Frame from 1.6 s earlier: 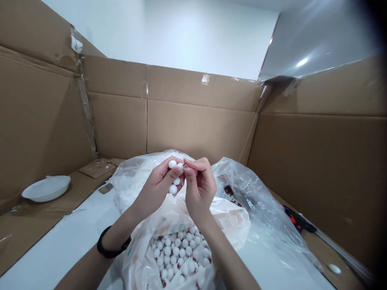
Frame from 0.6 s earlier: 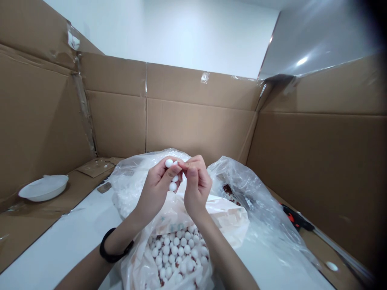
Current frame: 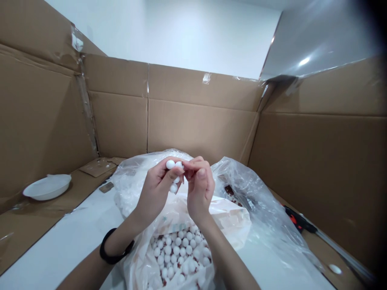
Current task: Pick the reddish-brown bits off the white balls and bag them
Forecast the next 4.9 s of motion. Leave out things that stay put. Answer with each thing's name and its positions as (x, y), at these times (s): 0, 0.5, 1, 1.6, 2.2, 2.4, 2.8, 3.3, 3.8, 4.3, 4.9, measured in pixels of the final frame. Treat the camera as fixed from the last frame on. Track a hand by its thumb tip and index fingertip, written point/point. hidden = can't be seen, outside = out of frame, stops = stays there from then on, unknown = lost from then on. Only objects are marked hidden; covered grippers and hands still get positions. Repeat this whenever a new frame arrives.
handful of white balls: (174, 173) (170, 169) (177, 173) (167, 172) (169, 174) (169, 173) (168, 173) (162, 175) (162, 181) (164, 188) (164, 189)
left hand: (183, 163)/(183, 176) (178, 159)/(181, 166) (185, 176)/(194, 168) (177, 157)/(175, 172) (178, 165)/(178, 165) (177, 164)/(177, 165) (176, 167)/(175, 166) (173, 160)/(167, 168) (177, 158)/(169, 176) (180, 161)/(170, 183) (180, 160)/(170, 183)
right hand: (202, 170)/(184, 168) (196, 167)/(177, 166) (200, 174)/(205, 160) (193, 160)/(200, 158) (194, 157)/(195, 157) (196, 156)/(197, 160) (190, 163)/(194, 159) (189, 156)/(189, 158) (192, 152)/(189, 161) (181, 157)/(182, 167) (184, 158)/(183, 170)

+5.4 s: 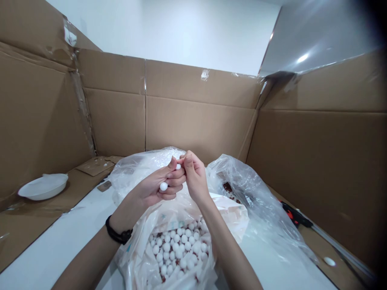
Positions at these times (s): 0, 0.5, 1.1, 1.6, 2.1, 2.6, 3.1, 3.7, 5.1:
handful of white balls: (164, 186) (161, 183) (143, 165) (146, 167) (151, 167) (157, 166) (164, 169) (165, 170) (172, 164)
single white ball: (178, 167) (181, 159) (198, 180) hidden hidden hidden hidden hidden hidden
left hand: (178, 155)/(169, 178) (178, 159)/(167, 178) (147, 158)/(141, 160) (148, 152)/(150, 155) (150, 153)/(154, 153) (162, 157)/(160, 156) (174, 156)/(176, 160) (176, 156)/(172, 162) (177, 155)/(177, 160)
right hand: (187, 154)/(181, 168) (185, 155)/(177, 159) (200, 176)/(190, 180) (205, 160)/(213, 155) (199, 155)/(206, 152) (199, 149)/(204, 153) (195, 150)/(197, 157) (182, 154)/(181, 162) (182, 152)/(178, 156)

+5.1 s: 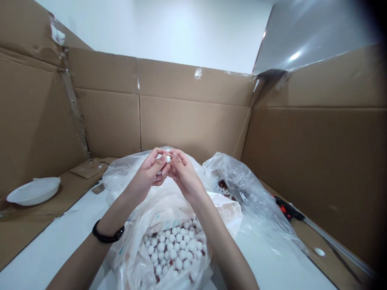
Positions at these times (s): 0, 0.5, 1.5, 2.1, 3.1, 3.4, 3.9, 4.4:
handful of white balls: (164, 164) (161, 166) (157, 164) (158, 166) (156, 177) (155, 177) (157, 177) (158, 177)
left hand: (169, 155)/(169, 160) (168, 156)/(170, 156) (161, 152)/(170, 146) (166, 154)/(172, 147) (170, 158)/(175, 152) stops
right hand: (174, 151)/(170, 156) (181, 170)/(186, 154) (165, 163)/(162, 151) (166, 162)/(165, 154) (169, 161)/(170, 166) (167, 162)/(171, 166) (169, 162)/(173, 174) (169, 164)/(172, 171)

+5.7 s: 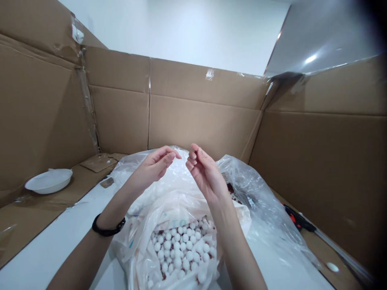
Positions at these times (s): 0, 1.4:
left hand: (176, 152)/(179, 159) (184, 160)/(181, 163)
right hand: (198, 147)/(195, 148) (187, 157)/(189, 165)

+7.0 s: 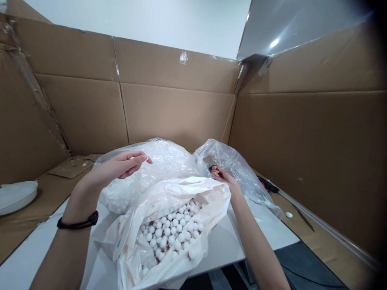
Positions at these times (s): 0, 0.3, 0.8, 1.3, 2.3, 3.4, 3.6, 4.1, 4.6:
handful of white balls: hidden (142, 162) (146, 159) (147, 163) (147, 164) (158, 172) (156, 171) (150, 188) (149, 173)
left hand: (149, 156)/(150, 164) (151, 159)/(155, 168) (157, 156)/(160, 163) (159, 162)/(153, 168) (154, 165)/(142, 172) (168, 172)/(159, 178) (167, 171)/(157, 179) (169, 193)/(173, 185) (144, 151)/(134, 171)
right hand: (217, 161)/(213, 161) (221, 151)/(229, 153) (191, 134)/(194, 133) (163, 142)/(162, 159) (145, 154)/(150, 158) (176, 150)/(179, 140) (178, 146)/(179, 138) (181, 147)/(188, 152) (185, 136)/(186, 141)

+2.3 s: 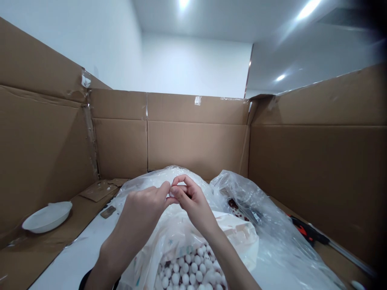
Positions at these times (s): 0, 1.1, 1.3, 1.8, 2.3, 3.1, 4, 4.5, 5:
handful of white balls: (171, 193) (180, 202) (178, 201) (172, 219) (172, 203) (171, 179) (178, 182) (178, 185) (178, 187)
left hand: (178, 195)/(166, 201) (189, 203)/(180, 209) (189, 202)/(178, 209) (190, 226)/(194, 218) (170, 182)/(160, 199) (176, 175)/(173, 177) (180, 182)/(174, 186) (181, 186)/(172, 192) (183, 190)/(171, 194)
right hand: (172, 184)/(174, 188) (195, 180)/(198, 170) (197, 176)/(197, 169) (200, 177)/(207, 183) (203, 167)/(205, 172) (185, 173)/(188, 182) (184, 175)/(185, 187) (184, 179)/(186, 189) (185, 181)/(184, 189)

